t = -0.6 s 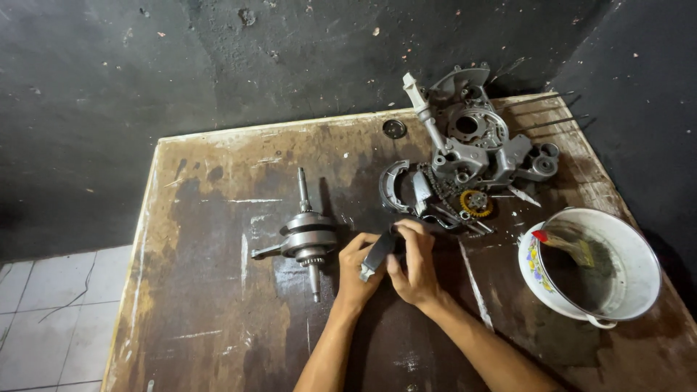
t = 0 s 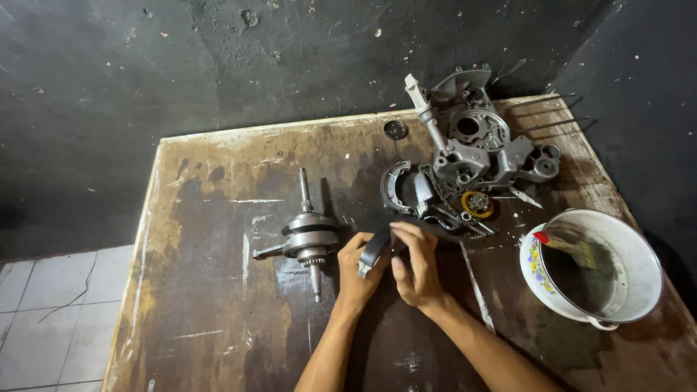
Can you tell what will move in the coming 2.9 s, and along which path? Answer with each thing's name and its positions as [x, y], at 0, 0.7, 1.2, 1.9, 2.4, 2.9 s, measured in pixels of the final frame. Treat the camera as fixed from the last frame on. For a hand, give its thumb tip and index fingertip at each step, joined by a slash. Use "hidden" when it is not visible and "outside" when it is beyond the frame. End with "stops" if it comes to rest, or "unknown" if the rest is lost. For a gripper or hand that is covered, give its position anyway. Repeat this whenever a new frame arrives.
curved dark brake shoe: [375, 249] [370, 248] [373, 257] stops
right hand: [393, 255]/[396, 225] [392, 256]/[391, 229] [391, 262]/[391, 231] [393, 271]/[388, 245] [403, 247]/[396, 236] [403, 246]/[395, 235]

